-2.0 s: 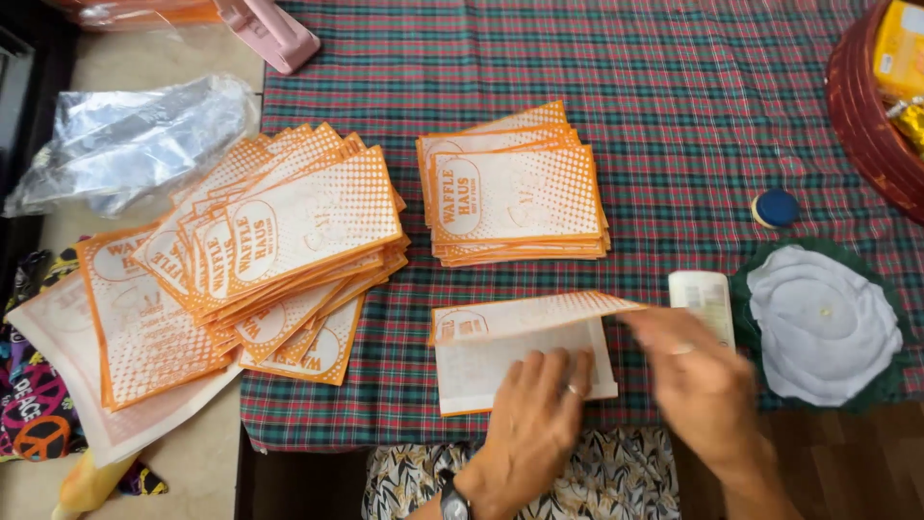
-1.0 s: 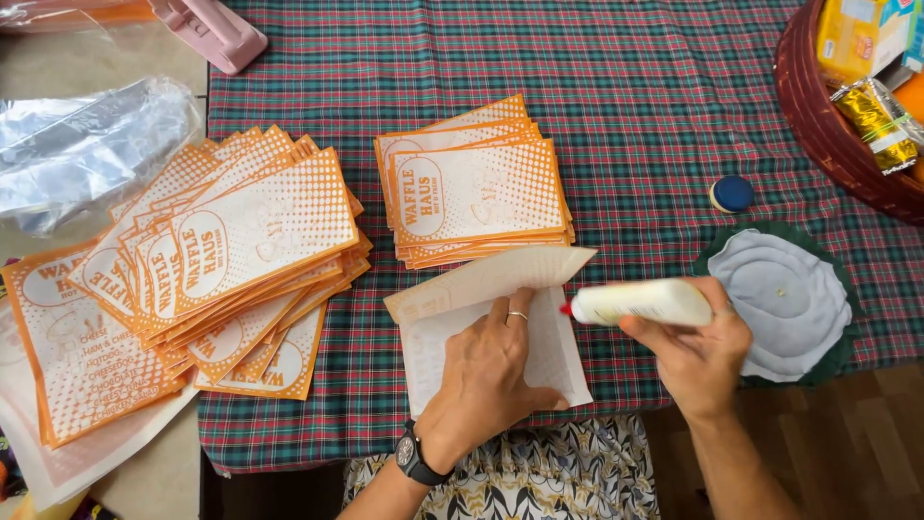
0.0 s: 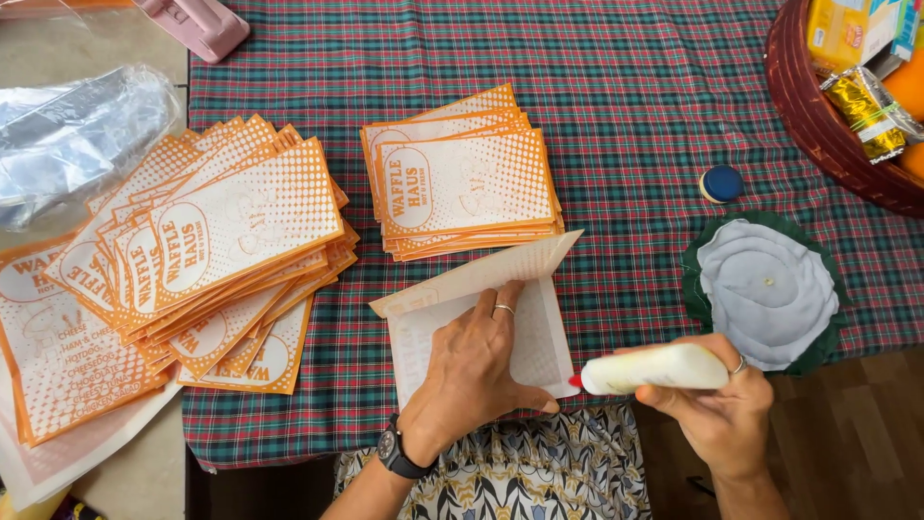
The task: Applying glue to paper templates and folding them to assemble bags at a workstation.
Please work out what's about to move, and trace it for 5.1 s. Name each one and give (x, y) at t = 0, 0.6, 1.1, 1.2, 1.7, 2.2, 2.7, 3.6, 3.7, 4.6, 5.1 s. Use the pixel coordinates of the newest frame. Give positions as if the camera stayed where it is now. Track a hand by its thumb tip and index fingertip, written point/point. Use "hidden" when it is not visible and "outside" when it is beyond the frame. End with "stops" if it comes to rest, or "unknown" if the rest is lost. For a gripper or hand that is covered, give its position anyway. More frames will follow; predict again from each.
white glue bottle with red tip: (653, 370) (641, 378) (521, 421) (546, 414) (463, 415) (652, 304) stops
orange and white Waffle Haus paper bag: (479, 331) (483, 333) (484, 332) (485, 336) (484, 320) (490, 341) (482, 346) (486, 346) (489, 345) (488, 346) (491, 383)
orange and white Waffle Haus paper bag: (466, 181) (466, 181) (466, 181) (466, 181) (466, 181) (466, 181) (466, 181) (466, 181) (466, 181) (466, 181) (477, 202)
left hand: (556, 412)/(520, 278) (521, 375)/(525, 289) (510, 324)/(526, 304) (508, 321)/(528, 295) (512, 320)/(528, 299) (545, 493)/(524, 483) (452, 456)/(453, 407) (443, 411)/(455, 397) (458, 404)/(459, 397) (427, 346)/(407, 298) (494, 413)/(518, 368)
right hand: (639, 391)/(659, 361) (624, 399)/(648, 369) (521, 444)/(543, 391) (545, 435)/(571, 387) (470, 434)/(481, 382) (657, 294)/(674, 256) (567, 407)/(555, 382) (568, 386)/(551, 313) (572, 386)/(552, 297) (571, 389)/(552, 295) (552, 247)/(518, 211)

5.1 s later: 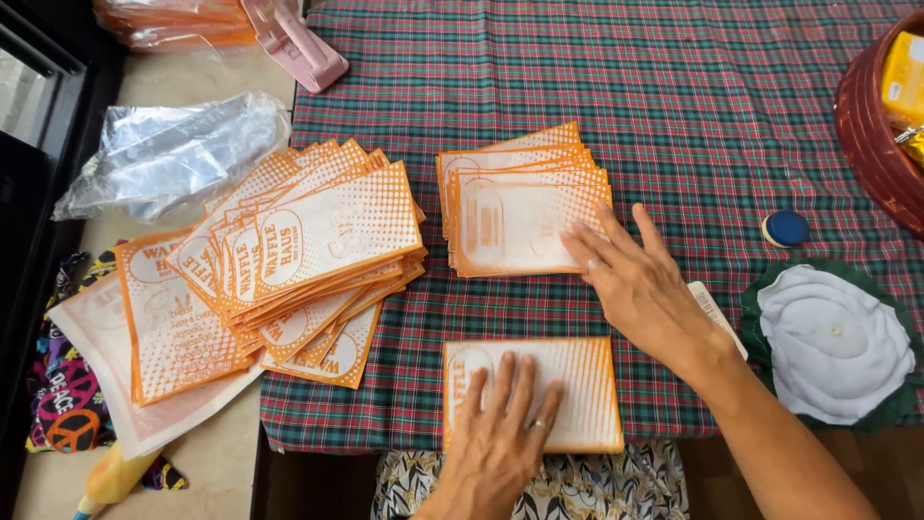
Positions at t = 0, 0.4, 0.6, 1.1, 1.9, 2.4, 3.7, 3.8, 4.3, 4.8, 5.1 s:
white glue bottle with red tip: (716, 318) (716, 318) (716, 318) (716, 318) (716, 318) (716, 318) (665, 324) (661, 307) (661, 311) (680, 401) (725, 400)
orange and white Waffle Haus paper bag: (531, 394) (315, 197) (318, 218) stops
orange and white Waffle Haus paper bag: (531, 224) (535, 369) (538, 374) (525, 365) (512, 360) (508, 361) (501, 322) (501, 322) (499, 323) (499, 319) (505, 341)
left hand: (532, 423)/(558, 382) (317, 244)/(322, 205) (424, 283)/(363, 224) (532, 389)/(539, 364) (531, 378)/(573, 346) (581, 420)/(574, 341) (581, 419)/(567, 312) (581, 424)/(567, 307) (582, 446)/(566, 305) (583, 440)/(565, 310) (577, 406)/(571, 311)
right hand: (599, 271)/(569, 235) (604, 412)/(577, 372) (631, 393)/(621, 346) (622, 388)/(588, 371) (608, 402)/(604, 397) (598, 399)/(595, 381) (641, 344)/(674, 323) (637, 322)/(672, 307) (638, 328)/(673, 313) (665, 424)/(682, 399) (706, 427)/(729, 391)

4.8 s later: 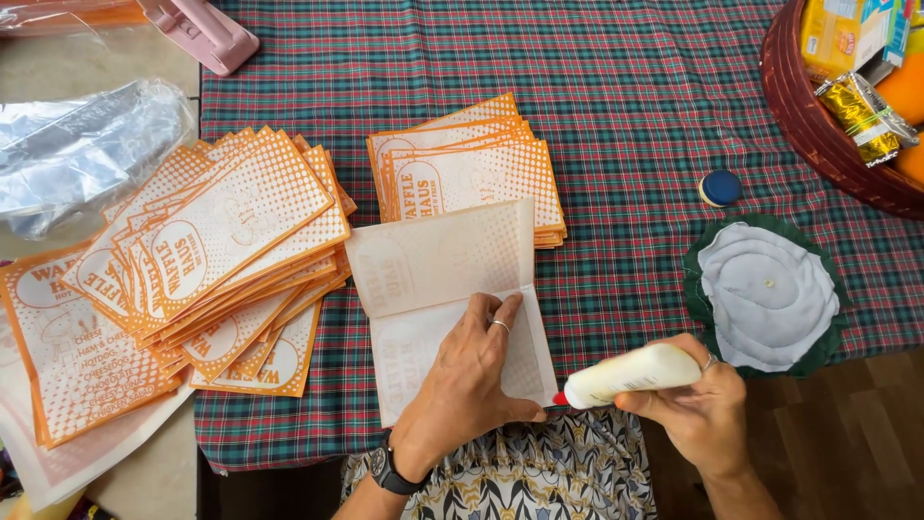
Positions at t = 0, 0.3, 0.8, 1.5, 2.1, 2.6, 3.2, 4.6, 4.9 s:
white glue bottle with red tip: (632, 376) (673, 373) (605, 382) (429, 420) (620, 293) stops
orange and white Waffle Haus paper bag: (450, 311) (460, 332) (455, 309) (456, 302) (470, 345) stops
left hand: (544, 424)/(516, 295) (535, 390)/(522, 296) (488, 391)/(521, 318) (499, 337)/(521, 319) (510, 381)/(528, 360) (450, 422)/(460, 405) (446, 414)/(451, 391) (426, 418)/(435, 396) (436, 429)/(432, 400)
right hand: (622, 398)/(637, 371) (658, 399)/(678, 360) (586, 402)/(606, 370) (439, 445)/(453, 387) (639, 299)/(664, 238) (553, 403)/(542, 379) (546, 396)/(537, 378) (548, 386)/(538, 371) (557, 387)/(530, 297)

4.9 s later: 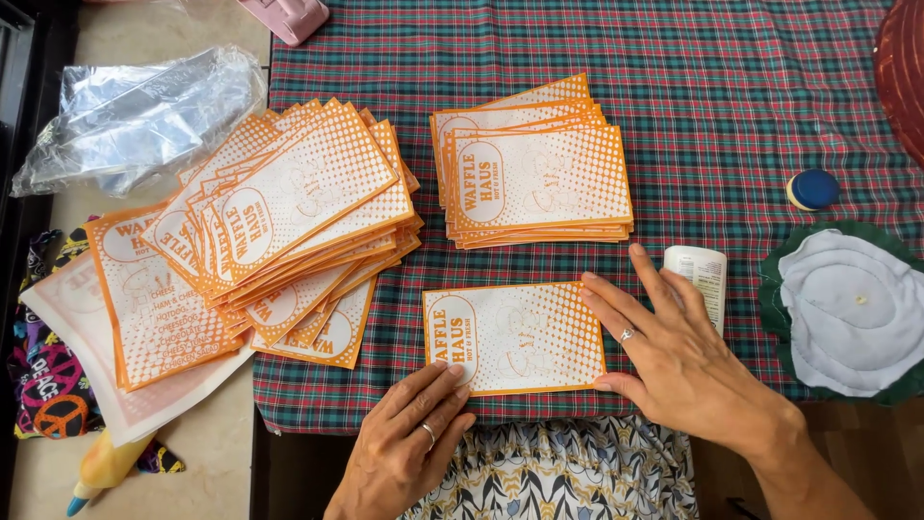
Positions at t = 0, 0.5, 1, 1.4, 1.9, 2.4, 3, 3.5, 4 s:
white glue bottle with red tip: (697, 289) (697, 289) (697, 289) (697, 289) (697, 289) (693, 298) (724, 314) (707, 279) (715, 332)
orange and white Waffle Haus paper bag: (514, 338) (512, 341) (508, 341) (515, 350) (295, 197) (303, 201) stops
orange and white Waffle Haus paper bag: (541, 178) (541, 178) (541, 178) (540, 175) (527, 330) (537, 324) (548, 329) (536, 330) (534, 331)
left hand: (475, 415)/(473, 386) (565, 336)/(562, 302) (472, 346)/(421, 287) (534, 448)/(549, 332) (360, 255)/(314, 195) (555, 378)/(555, 345) (529, 310)/(532, 277) (592, 358)/(578, 300) (591, 394)/(570, 304)
right hand: (600, 385)/(581, 290) (602, 384)/(582, 296) (590, 385)/(575, 294) (592, 232)/(565, 179) (574, 396)/(572, 333) (678, 328)/(701, 274) (701, 337)/(739, 309) (682, 296)/(722, 277) (693, 353)/(724, 325)

